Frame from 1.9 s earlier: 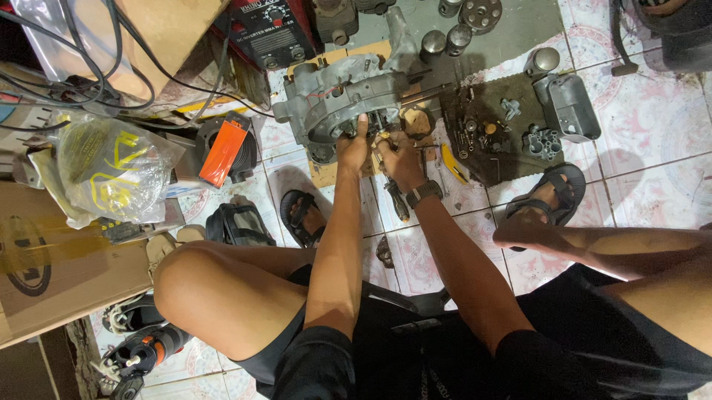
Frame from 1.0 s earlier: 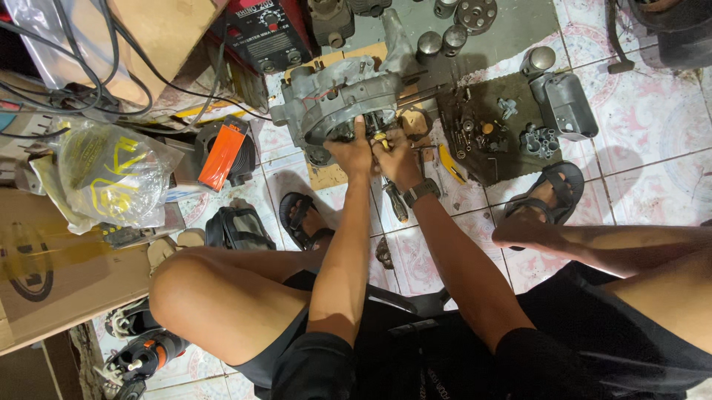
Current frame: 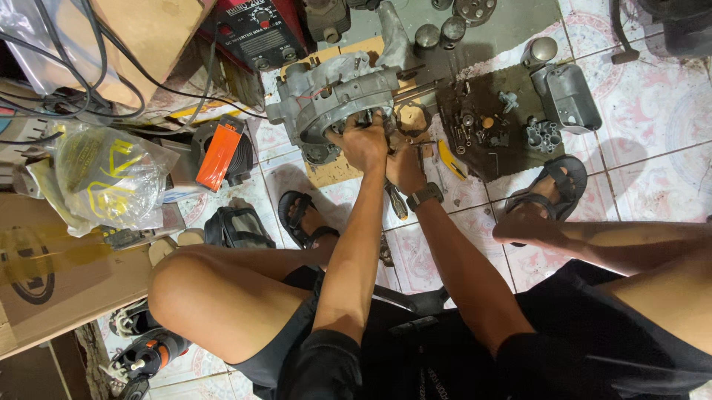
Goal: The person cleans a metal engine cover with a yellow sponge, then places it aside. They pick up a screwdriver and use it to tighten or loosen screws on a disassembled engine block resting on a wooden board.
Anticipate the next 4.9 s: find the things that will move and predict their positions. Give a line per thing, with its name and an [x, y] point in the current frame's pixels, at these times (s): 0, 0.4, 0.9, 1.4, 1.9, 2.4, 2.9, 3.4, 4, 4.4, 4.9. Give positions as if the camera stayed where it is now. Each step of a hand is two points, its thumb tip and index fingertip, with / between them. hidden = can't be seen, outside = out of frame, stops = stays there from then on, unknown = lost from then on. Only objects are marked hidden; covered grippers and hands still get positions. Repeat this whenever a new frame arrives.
yellow and black screwdriver: [389, 150] [391, 153] [388, 154] [381, 145] [378, 137] [377, 134] [377, 134] [376, 136] [377, 135] stops
left hand: [379, 115]/[361, 116] [377, 115]/[358, 121] [368, 121]/[361, 118] [357, 128]/[360, 115] [357, 131]/[360, 114] [360, 132]/[360, 114] [359, 132]/[359, 115] [358, 133]/[360, 115] [361, 132]/[360, 114] [362, 133]/[362, 114] [364, 126]/[365, 117]
right hand: [378, 142]/[380, 142] [376, 153]/[380, 150] [385, 145]/[380, 144] [380, 142]/[380, 141] [377, 141]/[380, 132] [383, 132]/[384, 122] [378, 137]/[379, 121] [379, 139]/[375, 114] stops

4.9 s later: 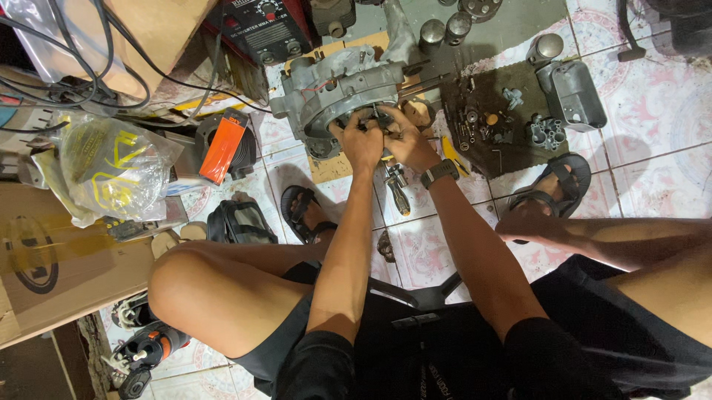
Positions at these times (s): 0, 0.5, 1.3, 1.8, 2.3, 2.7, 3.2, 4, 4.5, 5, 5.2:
yellow and black screwdriver: [384, 133] [394, 143] [445, 151] [472, 140] [487, 121] [464, 134] [401, 164] [402, 112] [400, 101] stops
left hand: [367, 120]/[368, 112] [375, 112]/[373, 111] [436, 127]/[432, 125] [442, 117]/[439, 115] [453, 97]/[446, 104] [435, 129]/[429, 136] [368, 164]/[371, 168] [345, 108]/[352, 124] [350, 112]/[364, 115] [351, 110]/[363, 122] [350, 110]/[361, 124]
right hand: [380, 136]/[379, 108] [391, 149]/[385, 112] [440, 151]/[436, 139] [471, 142]/[473, 131] [485, 122]/[492, 113] [462, 134]/[465, 127] [393, 163]/[395, 151] [398, 115]/[402, 105] [398, 110]/[404, 100] stops

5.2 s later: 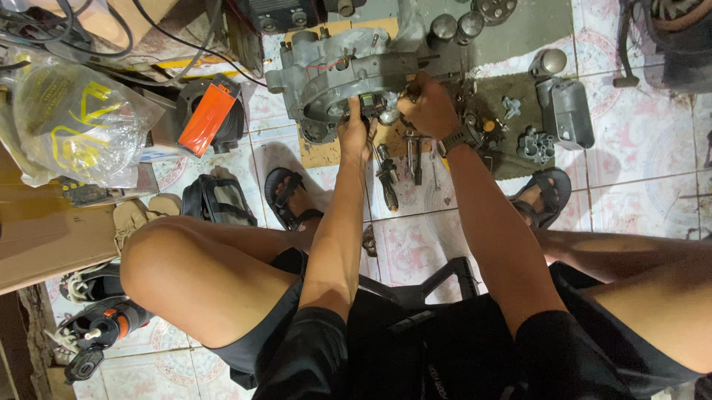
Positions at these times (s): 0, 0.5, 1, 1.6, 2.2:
yellow and black screwdriver: [408, 94] [408, 110] [400, 130] [407, 134] [415, 157]
round stator plate with coils and wires: [367, 106] [372, 114] [372, 128] [374, 136] [385, 170]
left hand: [355, 94]/[364, 111] [360, 99]/[355, 119] [368, 111]/[351, 125] [360, 100]/[351, 103] [371, 140]/[368, 142]
right hand: [406, 101]/[413, 95] [401, 120]/[402, 111] [385, 134]/[393, 126] [391, 137]/[398, 137] [402, 157]/[410, 163]

